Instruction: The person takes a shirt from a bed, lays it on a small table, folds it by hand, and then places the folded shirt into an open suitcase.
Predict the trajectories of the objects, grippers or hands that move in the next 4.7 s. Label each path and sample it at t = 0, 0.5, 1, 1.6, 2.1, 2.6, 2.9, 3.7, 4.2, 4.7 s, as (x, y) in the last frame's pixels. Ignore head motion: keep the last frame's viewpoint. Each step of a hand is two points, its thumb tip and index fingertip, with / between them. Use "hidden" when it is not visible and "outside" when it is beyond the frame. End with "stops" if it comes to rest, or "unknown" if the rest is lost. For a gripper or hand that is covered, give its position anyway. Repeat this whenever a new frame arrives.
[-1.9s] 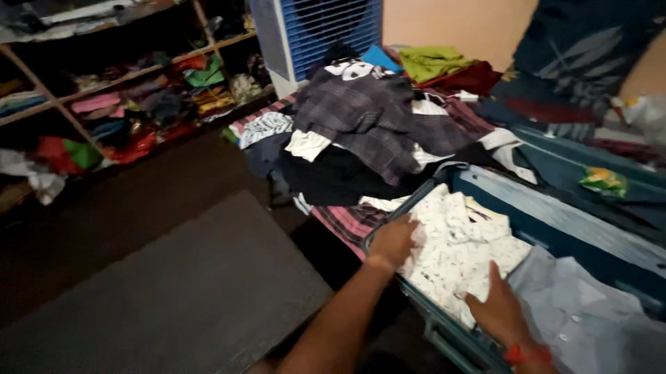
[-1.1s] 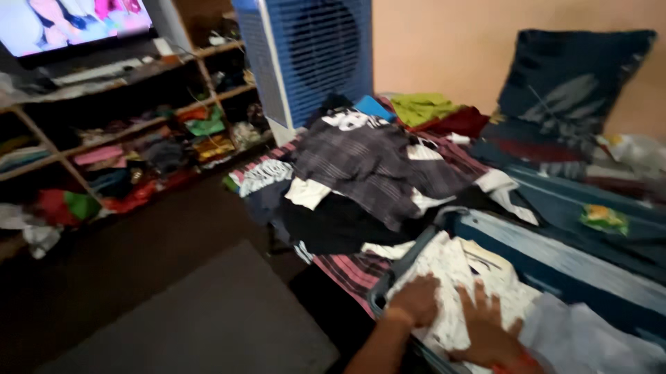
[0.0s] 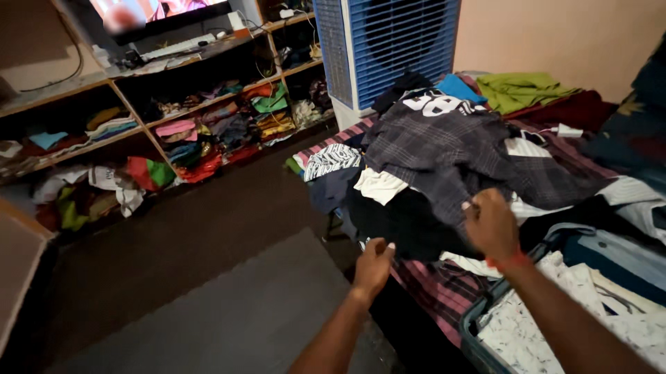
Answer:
dark plaid shirt with white 89 London print: (450, 149) (453, 156) (379, 270) (323, 329) (310, 341) (299, 346) (307, 341) (318, 342) (242, 333) (257, 334)
left hand: (393, 245)/(383, 240) (397, 223)/(389, 196) outside/(171, 351) outside outside outside/(209, 373) outside outside outside outside
right hand: (463, 206)/(470, 201) (426, 318)/(417, 309) (391, 250)/(376, 249) (284, 360)/(285, 363) outside (186, 372)/(196, 344) outside/(227, 352) (190, 219)/(209, 209) outside outside

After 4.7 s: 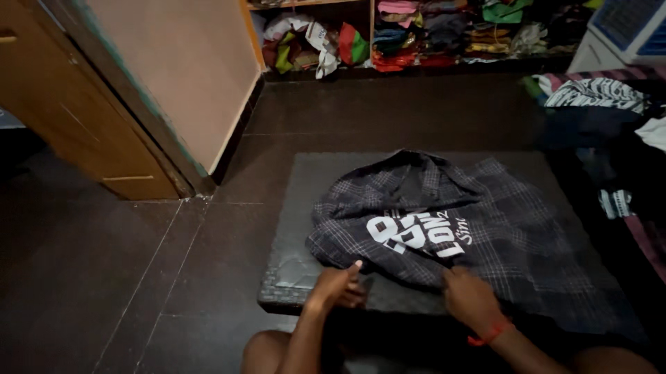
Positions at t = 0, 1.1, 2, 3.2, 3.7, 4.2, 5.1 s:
dark plaid shirt with white 89 London print: (447, 229) (418, 245) (414, 246) (418, 239) (424, 234) (426, 232) (422, 223)
left hand: (359, 263)/(355, 279) (310, 249)/(299, 249) (331, 278)/(326, 262) (300, 252)/(283, 240) (368, 181)/(348, 159) (344, 126)/(340, 134) (325, 194)/(303, 174)
right hand: (449, 287)/(448, 277) (520, 265)/(542, 260) (542, 242)/(553, 234) (467, 234)/(458, 232) (516, 189)/(514, 176) (496, 180)/(501, 173) (550, 255)/(586, 245)

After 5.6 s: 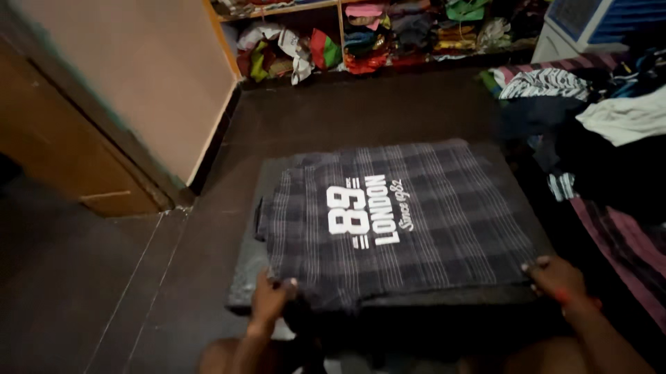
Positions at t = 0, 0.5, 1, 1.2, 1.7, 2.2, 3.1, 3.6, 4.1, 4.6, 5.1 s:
dark plaid shirt with white 89 London print: (393, 216) (390, 224) (389, 225) (388, 226) (385, 228) (386, 236) (380, 215) stops
left hand: (292, 285)/(282, 280) (287, 293)/(281, 298) (299, 310)/(292, 320) (295, 318)/(288, 320) (302, 366)/(292, 362) outside (294, 235)/(298, 242) (308, 242)/(296, 235) (380, 281)/(377, 245) (397, 296)/(387, 261) (353, 273)/(361, 243)
right hand: (525, 267)/(535, 263) (534, 262)/(533, 260) (523, 277)/(532, 270) (522, 280)/(521, 278) (514, 288)/(513, 286) (528, 297)/(524, 299) (504, 228)/(503, 226) (485, 240)/(501, 227) (456, 256)/(473, 225) (414, 261)/(424, 234) (456, 241)/(485, 220)

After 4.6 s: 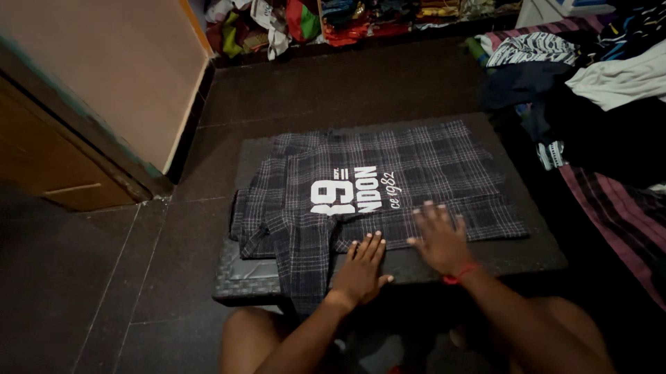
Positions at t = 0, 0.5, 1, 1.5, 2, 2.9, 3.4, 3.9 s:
left hand: (393, 276)/(382, 240) (346, 255)/(353, 223) (291, 261)/(264, 252) (298, 256)/(305, 263) (276, 212)/(302, 209) (330, 211)/(333, 210) (300, 212)/(308, 211) (272, 230)/(282, 233)
right hand: (410, 238)/(420, 209) (453, 214)/(485, 190) (348, 258)/(350, 255) (317, 270)/(333, 266) (331, 247)/(330, 255) (453, 243)/(456, 234) (486, 192)/(487, 194) (492, 210)/(500, 194)

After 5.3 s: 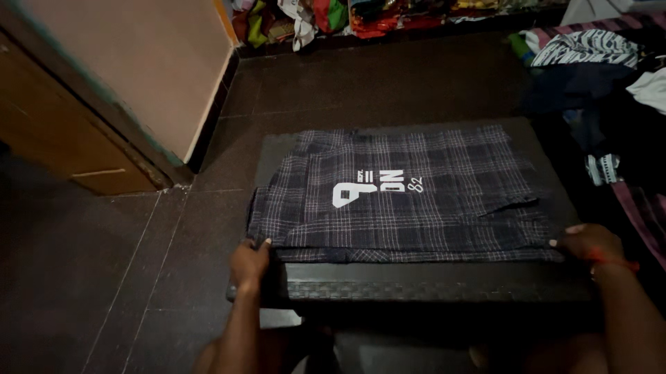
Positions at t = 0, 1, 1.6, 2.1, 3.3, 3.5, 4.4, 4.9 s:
dark plaid shirt with white 89 London print: (398, 197) (403, 207) (403, 207) (403, 207) (403, 207) (403, 207) (403, 207) (417, 212)
left hand: (269, 241)/(253, 243) (348, 237)/(355, 217) (384, 250)/(379, 217) (381, 240)/(370, 214) (297, 241)/(272, 223) (297, 245)/(272, 227) (290, 206)/(269, 192) (304, 149)/(286, 143)
right hand: (552, 243)/(573, 236) (452, 224)/(459, 203) (389, 250)/(392, 218) (413, 238)/(428, 209) (518, 226)/(550, 212) (521, 230)/(548, 216) (546, 202)/(569, 184) (528, 155)/(515, 136)

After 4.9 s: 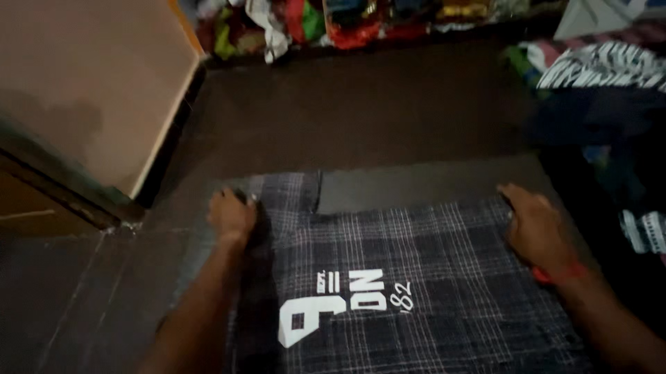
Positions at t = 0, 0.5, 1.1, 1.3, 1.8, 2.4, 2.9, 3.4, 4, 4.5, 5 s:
dark plaid shirt with white 89 London print: (385, 296) (381, 299) (373, 348) (362, 344) (365, 351) (376, 343) (376, 343) (372, 357) (371, 351) (368, 348) (366, 357)
left hand: (252, 198)/(230, 192) (236, 182)/(234, 185) (193, 256)/(193, 256) (217, 304)/(212, 300) (236, 307)/(209, 289) (381, 328)/(369, 286) (372, 315)/(364, 291) (307, 293)/(283, 275) (303, 300)/(284, 296) (314, 322)/(309, 317) (331, 363)/(325, 347)
right hand: (518, 209)/(501, 186) (503, 200)/(494, 197) (536, 250)/(530, 244) (538, 291)/(535, 284) (531, 291)/(535, 281) (380, 295)/(389, 254) (472, 248)/(511, 226) (352, 307)/(347, 298) (323, 292)/(319, 298) (314, 276)/(313, 291) (376, 230)/(357, 221)

